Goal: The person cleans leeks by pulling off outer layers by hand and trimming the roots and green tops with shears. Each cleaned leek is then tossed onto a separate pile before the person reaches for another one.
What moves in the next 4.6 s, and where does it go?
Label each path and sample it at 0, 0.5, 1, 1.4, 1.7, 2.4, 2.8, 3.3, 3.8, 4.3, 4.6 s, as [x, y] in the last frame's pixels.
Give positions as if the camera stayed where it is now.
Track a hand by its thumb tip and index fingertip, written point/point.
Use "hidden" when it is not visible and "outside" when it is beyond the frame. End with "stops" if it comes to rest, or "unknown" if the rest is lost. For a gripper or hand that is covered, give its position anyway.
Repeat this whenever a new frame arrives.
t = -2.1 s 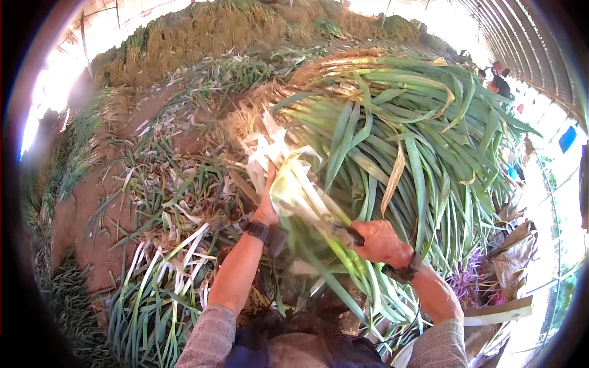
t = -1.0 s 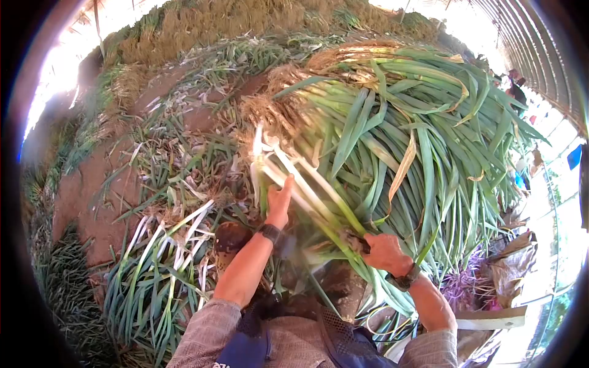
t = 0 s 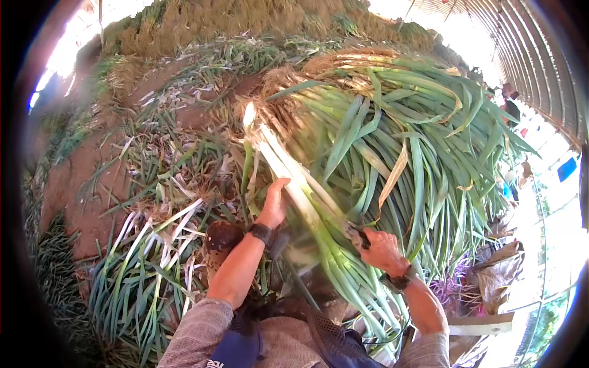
bunch of leeks: [318, 219] [314, 222] [311, 230] [311, 227] [315, 214] [317, 214] [318, 230] [318, 231] [318, 229] [319, 227] [322, 228]
black-handled metal trimming tool: [352, 232] [347, 227] [345, 231] [349, 229] [343, 196] [328, 184] [371, 245] [355, 229] [340, 206] [354, 222] [360, 225]
left hand: [286, 176]/[294, 172] [283, 179]/[281, 177] [273, 170]/[269, 170] [269, 158]/[276, 159] [283, 162]/[294, 160] [292, 167]/[295, 163] [285, 170]/[293, 168] [285, 172]/[293, 172] [288, 170]/[294, 169] [284, 163]/[291, 164] [277, 157]/[291, 158]
right hand: [356, 238]/[368, 238] [354, 235]/[362, 231] [350, 237]/[360, 235] [350, 234]/[359, 235] [345, 210]/[353, 200] [339, 189]/[348, 184] [381, 255]/[386, 252] [360, 236]/[370, 236] [345, 207]/[356, 207] [360, 227]/[368, 228] [363, 237]/[368, 226]

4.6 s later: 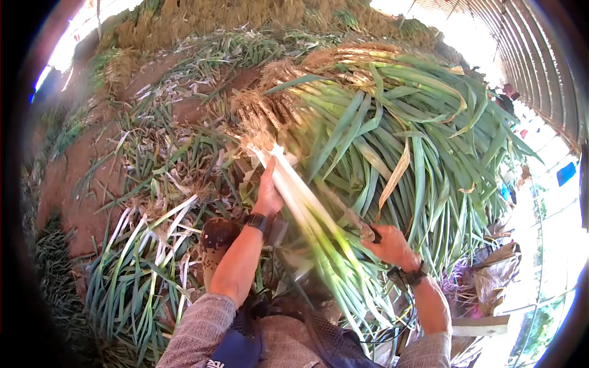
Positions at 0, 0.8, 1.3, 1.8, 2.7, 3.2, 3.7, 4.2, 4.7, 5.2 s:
bunch of leeks: [319, 228] [314, 228] [309, 232] [310, 230] [307, 227] [304, 221] [298, 215] [182, 178] [43, 149] [93, 206]
black-handled metal trimming tool: [359, 226] [337, 212] [347, 248] [351, 267] [339, 263] [349, 261] [350, 248] [350, 236] [346, 236] [343, 239]
left hand: [273, 155]/[288, 156] [255, 149]/[286, 156] [285, 174]/[287, 174] [287, 172]/[291, 170] [286, 168]/[292, 168] [289, 173]/[293, 172] [280, 168]/[291, 166] [172, 86]/[170, 70] unknown
right hand: [362, 239]/[367, 228] [344, 218]/[353, 213] [352, 256]/[359, 253] [357, 276]/[367, 276] [340, 270]/[351, 271] [349, 276]/[357, 274] [354, 265]/[359, 258] [355, 260]/[362, 258] [350, 255]/[353, 250] [347, 258]/[351, 256]

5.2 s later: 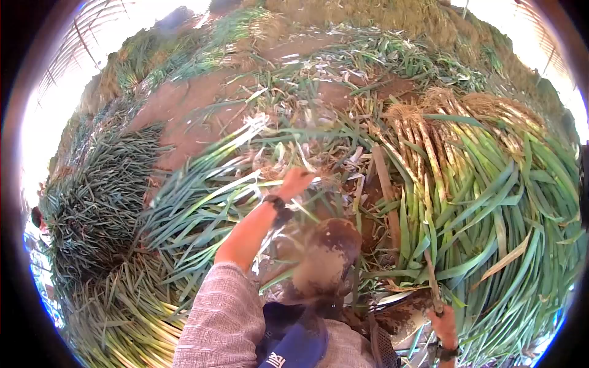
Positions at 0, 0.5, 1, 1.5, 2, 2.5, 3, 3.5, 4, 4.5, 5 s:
black-handled metal trimming tool: [434, 290] [446, 272] [442, 245] [453, 250] [457, 275] [433, 269] [429, 270] [450, 274] [438, 267] [430, 271] [429, 271]
thin leek: hidden [416, 189] [411, 179] [424, 166] [386, 141] [422, 178] [421, 147] [488, 181] [436, 201] [442, 202] [430, 201]
left hand: [313, 172]/[310, 175] [416, 199]/[413, 196] [412, 165]/[410, 169] [431, 162]/[432, 163] [366, 109]/[386, 96] [423, 164]/[427, 159] [417, 115]/[434, 113] [471, 151]/[507, 160] [439, 188]/[444, 191] [438, 190]/[447, 194] [426, 183]/[439, 190]
right hand: [427, 308]/[432, 308] [444, 288]/[451, 288] [442, 258]/[448, 260] [449, 263]/[455, 260] [451, 288]/[458, 285] [435, 285]/[443, 284] [427, 284]/[436, 279] [441, 301]/[436, 285] [435, 285]/[441, 285] [426, 291]/[437, 288] [425, 287]/[433, 286]

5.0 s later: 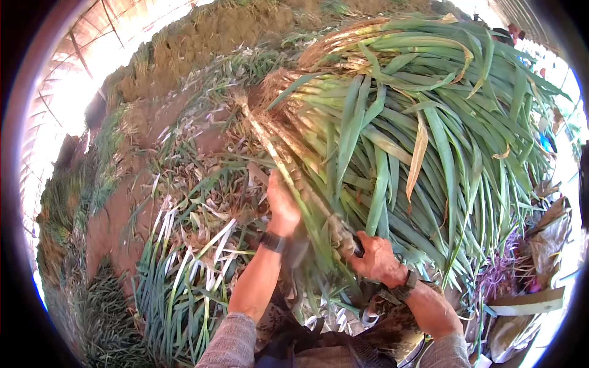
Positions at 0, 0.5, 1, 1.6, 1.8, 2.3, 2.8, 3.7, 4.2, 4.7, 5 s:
black-handled metal trimming tool: [341, 233] [343, 248] [338, 276] [357, 274] [357, 280] [372, 275] [350, 302] [402, 335] [433, 318] [392, 261] [372, 248]
thin leek: [287, 179] [290, 190] [282, 217] [284, 223] [286, 254] [303, 283] [239, 250] hidden hidden hidden hidden
left hand: [275, 168]/[290, 163] [283, 180]/[288, 171] [263, 198]/[282, 190] [250, 193]/[273, 175] [262, 231]/[286, 212] [279, 257]/[312, 268] [190, 200]/[207, 193] unknown
right hand: [346, 249]/[357, 241] [352, 264]/[365, 256] [350, 286]/[361, 274] [366, 293]/[378, 280] [367, 297]/[379, 285] [381, 291]/[395, 282] [369, 316]/[377, 299] [403, 352]/[412, 341] [427, 338]/[435, 328] [395, 278]/[405, 262] [376, 257]/[385, 250]

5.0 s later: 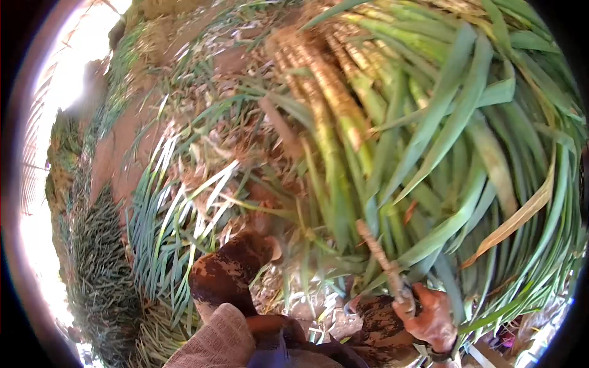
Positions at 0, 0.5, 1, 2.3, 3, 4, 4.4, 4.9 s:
black-handled metal trimming tool: [396, 283] [425, 279] [405, 190] [394, 239] [361, 254] [351, 242] [352, 235] [369, 275]
thick leek: hidden [317, 132] [317, 132] [315, 169] [322, 201] [319, 191] [316, 183] [291, 193]
left hand: [313, 329]/[306, 321] [350, 268]/[345, 263] [329, 129]/[322, 126] [336, 163]/[338, 164] [325, 184]/[339, 183] [318, 173]/[328, 172] [318, 167]/[331, 168] [303, 164]/[313, 160]
right hand: [396, 301]/[410, 293] [416, 309]/[430, 296] [423, 221]/[450, 215] [393, 262]/[417, 255] [359, 266]/[382, 271] [347, 252]/[371, 250] [347, 251]/[374, 254] [377, 293]/[393, 283]

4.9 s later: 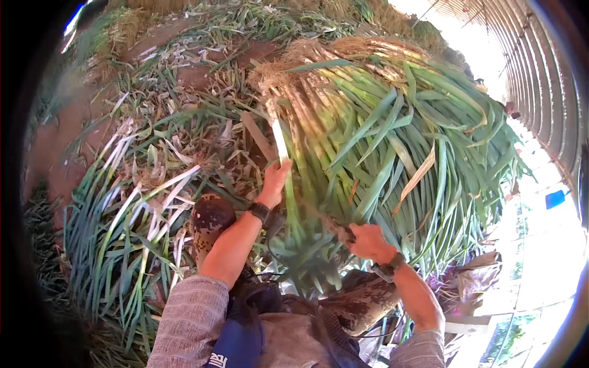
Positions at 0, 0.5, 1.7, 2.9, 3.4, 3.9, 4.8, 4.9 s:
black-handled metal trimming tool: [337, 229] [327, 216] [326, 196] [341, 177] [340, 184] [330, 189] [337, 202] [332, 209]
thick leek: [287, 173] [277, 147] [299, 154] [316, 171] [309, 174] [305, 181] [146, 218] [133, 221]
left hand: [290, 158]/[292, 158] [279, 119]/[276, 122] [291, 121]/[295, 119] [319, 154]/[317, 154] [306, 151]/[312, 161] [298, 139]/[307, 169] [220, 135]/[216, 143] [263, 154]/[254, 162]
right hand: [346, 239]/[354, 232] [337, 229]/[343, 223] [331, 211]/[337, 205] [344, 193]/[351, 184] [345, 195]/[351, 186] [336, 201]/[342, 193] [342, 213]/[347, 211] [338, 217]/[347, 214]

